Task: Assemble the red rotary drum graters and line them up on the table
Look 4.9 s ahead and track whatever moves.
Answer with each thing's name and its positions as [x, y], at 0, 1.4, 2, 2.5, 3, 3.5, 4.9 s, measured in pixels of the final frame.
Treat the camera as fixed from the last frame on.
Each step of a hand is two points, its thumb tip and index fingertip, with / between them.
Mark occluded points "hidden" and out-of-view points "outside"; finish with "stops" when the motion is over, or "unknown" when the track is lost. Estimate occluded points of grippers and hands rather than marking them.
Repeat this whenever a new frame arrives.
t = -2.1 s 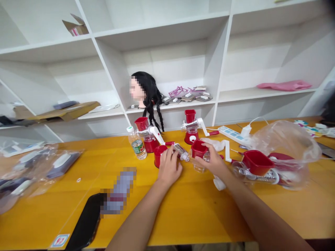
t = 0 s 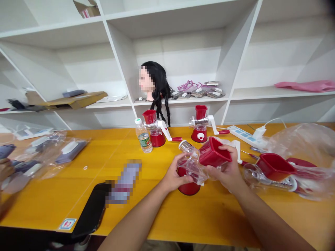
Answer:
clear plastic grater housing: [195, 167] [195, 163] [188, 159] [189, 162] [185, 164] [183, 164] [180, 167]
left hand: [192, 180]/[187, 155] [183, 174]/[183, 165] [183, 179]/[182, 157] [189, 191]/[192, 165] [190, 187]/[191, 163] [190, 189]/[193, 165] [189, 189]/[196, 168]
right hand: [207, 166]/[218, 149] [207, 158]/[207, 153] [188, 156]/[191, 143] [192, 157]/[198, 138] [184, 163]/[190, 145] [183, 161]/[180, 137] [193, 177]/[176, 148]

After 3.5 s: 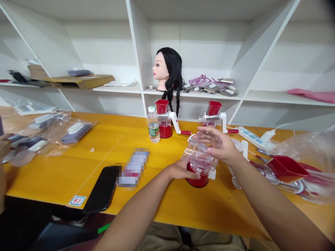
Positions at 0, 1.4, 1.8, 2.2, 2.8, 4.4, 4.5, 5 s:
red round grater base: [198, 176] [197, 177] [198, 175] [199, 174] [199, 175] [196, 183] [196, 182] [193, 179]
red square hopper insert: [226, 148] [226, 148] [226, 148] [226, 148] [226, 148] [226, 148] [226, 148] [230, 137]
left hand: [201, 179]/[204, 157] [202, 179]/[208, 160] [202, 179]/[207, 160] [203, 178]/[203, 154] [202, 179]/[204, 153] [197, 185]/[204, 160] [198, 185]/[203, 162] [197, 181]/[200, 160]
right hand: [204, 151]/[200, 127] [215, 167]/[197, 137] [208, 159]/[198, 131] [197, 146]/[203, 127] [206, 141]/[206, 126] unknown

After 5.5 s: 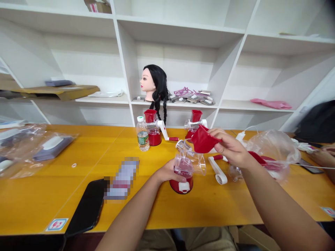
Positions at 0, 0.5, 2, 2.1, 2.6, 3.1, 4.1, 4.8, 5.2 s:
clear plastic grater housing: [189, 161] [190, 163] [189, 163] [189, 163] [189, 162] [189, 160] [188, 163] [182, 160] [183, 159]
red square hopper insert: [204, 141] [197, 140] [200, 136] [206, 131] [198, 137] [196, 139] [191, 149] [185, 145] [185, 145]
left hand: [185, 183]/[189, 164] [186, 183]/[189, 164] [184, 183]/[189, 164] [183, 183]/[189, 164] [184, 183]/[189, 163] [188, 184]/[188, 157] [190, 184]/[188, 158] [179, 177]/[182, 156] [173, 172]/[179, 156]
right hand: [215, 145]/[211, 146] [206, 144]/[205, 147] [205, 137]/[207, 143] [210, 130]/[211, 138] [190, 142]/[195, 136] [201, 139]/[189, 132] [190, 145]/[186, 138] [213, 163]/[203, 155] [186, 156]/[187, 141]

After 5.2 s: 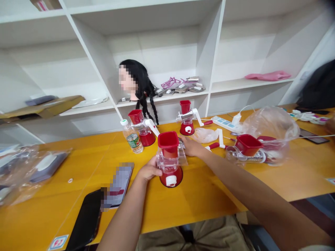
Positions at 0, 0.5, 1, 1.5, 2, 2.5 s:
metal grater drum: [181, 144] [204, 126] [183, 221] [202, 187] [181, 156] [176, 159]
left hand: [161, 174]/[169, 154] [146, 148]/[147, 147] outside/[175, 212] [183, 211]/[175, 197] [172, 165]/[158, 149] [166, 166]/[160, 153]
right hand: [179, 152]/[178, 135] [203, 131]/[204, 125] outside/[185, 200] [213, 219]/[205, 177] [192, 166]/[186, 147] [190, 163]/[179, 159]

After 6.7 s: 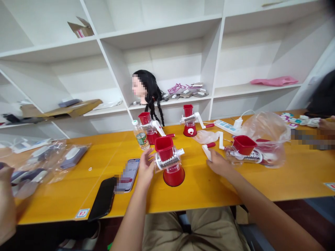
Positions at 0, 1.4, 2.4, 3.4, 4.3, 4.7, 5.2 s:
clear plastic grater housing: hidden [171, 145] [168, 146] [171, 149] [175, 152] stops
red square hopper insert: hidden [168, 134] [162, 136] [168, 138] [175, 140] stops
metal grater drum: hidden [171, 145] [167, 146] [171, 149] [175, 153] stops
white crank with red grip: [208, 152] [190, 137] [191, 154] [190, 158] [200, 159] [197, 159] [197, 155]
right hand: [208, 160]/[208, 150] [187, 142]/[186, 131] [191, 142]/[187, 150] [192, 152]/[187, 154] [198, 152]/[197, 159] [199, 155]/[191, 158] [197, 152]/[192, 157]

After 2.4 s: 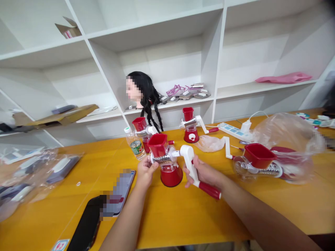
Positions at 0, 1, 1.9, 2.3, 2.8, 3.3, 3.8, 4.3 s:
clear plastic grater housing: [165, 158] [169, 162] [172, 168] [174, 167] [175, 166] [174, 164] [164, 156] [163, 157]
red square hopper insert: [159, 145] [165, 148] [173, 152] [174, 151] [175, 152] [171, 149] [160, 144] [161, 145]
metal grater drum: [164, 158] [169, 162] [173, 168] [174, 167] [175, 167] [174, 165] [164, 157] [163, 158]
white crank with red grip: [193, 169] [192, 174] [204, 176] [201, 176] [201, 170] [198, 168] [186, 157] [183, 163]
left hand: [157, 162]/[156, 159] [164, 166]/[162, 163] [168, 173]/[166, 171] [170, 172]/[167, 171] [173, 173]/[170, 171] [171, 169]/[167, 169] [162, 161]/[160, 163] [161, 161]/[160, 159]
right hand: [192, 154]/[188, 163] [194, 166]/[189, 168] [202, 166]/[201, 174] [203, 171]/[194, 173] [200, 167]/[195, 172] [197, 164]/[193, 169] [197, 169]/[196, 165] [190, 175]/[193, 172]

